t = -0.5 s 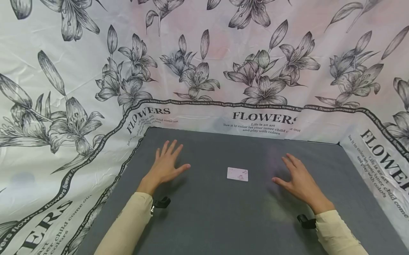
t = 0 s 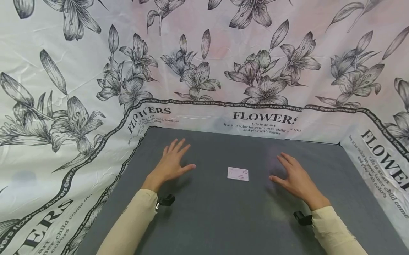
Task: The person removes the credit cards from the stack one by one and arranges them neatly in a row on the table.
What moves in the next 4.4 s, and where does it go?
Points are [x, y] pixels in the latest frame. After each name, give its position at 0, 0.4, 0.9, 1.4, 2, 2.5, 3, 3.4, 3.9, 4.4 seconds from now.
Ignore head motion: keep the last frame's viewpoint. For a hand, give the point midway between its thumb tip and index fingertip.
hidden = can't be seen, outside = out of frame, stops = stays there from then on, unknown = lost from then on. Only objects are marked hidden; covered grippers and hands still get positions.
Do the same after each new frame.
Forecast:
left hand: [196, 155] [203, 156] [210, 157] [215, 158] [219, 161] [224, 165] [227, 168] [230, 170] stops
right hand: [275, 167] [272, 166] [267, 165] [264, 167] [258, 168] [255, 170] [254, 170] [252, 172] [250, 174] [249, 174]

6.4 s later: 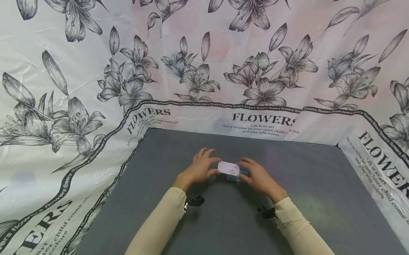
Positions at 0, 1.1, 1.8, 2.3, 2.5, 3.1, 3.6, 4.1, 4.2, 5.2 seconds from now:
pink credit card: [229, 169] [210, 166] [198, 167] [190, 169] [186, 170] [178, 174] [171, 176] [165, 177] [165, 178] [156, 185]
left hand: [224, 165] [205, 163] unknown
right hand: [240, 169] [222, 167] [211, 167] [202, 169] [199, 171] [190, 174] [184, 176] [178, 177] [177, 178] [168, 185]

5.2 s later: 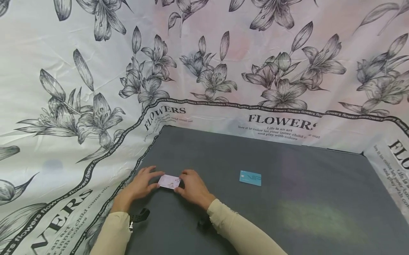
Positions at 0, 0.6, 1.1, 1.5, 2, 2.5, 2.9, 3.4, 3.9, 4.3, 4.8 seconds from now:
left hand: [167, 178] [164, 180] [164, 181] [164, 181] [163, 180] [165, 176] [173, 170] [184, 167] [195, 165] [202, 165] [211, 164]
right hand: [181, 183] [179, 185] [178, 186] [179, 186] [179, 186] [180, 185] [190, 176] [201, 169] [211, 167] [217, 168] [226, 168]

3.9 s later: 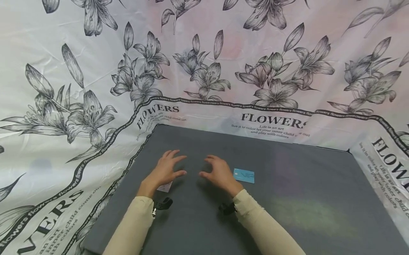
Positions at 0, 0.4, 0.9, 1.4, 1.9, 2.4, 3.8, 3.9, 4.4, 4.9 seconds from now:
left hand: [189, 164] [196, 164] [205, 163] [214, 163] [219, 165] [228, 167] [241, 173] stops
right hand: [205, 166] [211, 167] [220, 167] [229, 168] [238, 168] [246, 169] [254, 175] stops

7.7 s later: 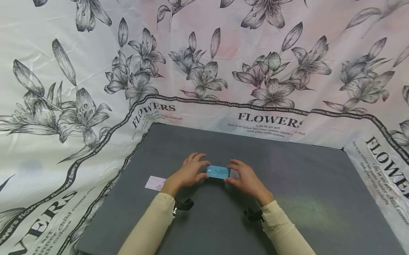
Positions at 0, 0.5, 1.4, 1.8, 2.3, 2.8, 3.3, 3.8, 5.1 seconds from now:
blue credit card: [218, 172] [214, 174] [204, 176] [201, 178] [195, 180] [188, 185] [182, 187] [178, 188] [177, 189]
left hand: [213, 169] [209, 171] [200, 173] [197, 174] [191, 178] [183, 181] [179, 184] [175, 184] [174, 185]
right hand: [229, 172] [226, 173] [216, 176] [213, 177] [207, 181] [199, 185] [194, 188] [190, 189] [190, 189]

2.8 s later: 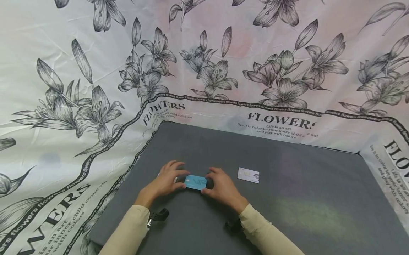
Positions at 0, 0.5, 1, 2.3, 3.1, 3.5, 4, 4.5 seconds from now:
blue credit card: [196, 183] [189, 185] [186, 186] stops
left hand: [191, 179] [187, 182] [183, 182] [182, 182] [186, 179] [194, 174] [204, 172] [211, 172]
right hand: [207, 183] [201, 186] [198, 187] [197, 187] [203, 183] [210, 178] [221, 174] [229, 173]

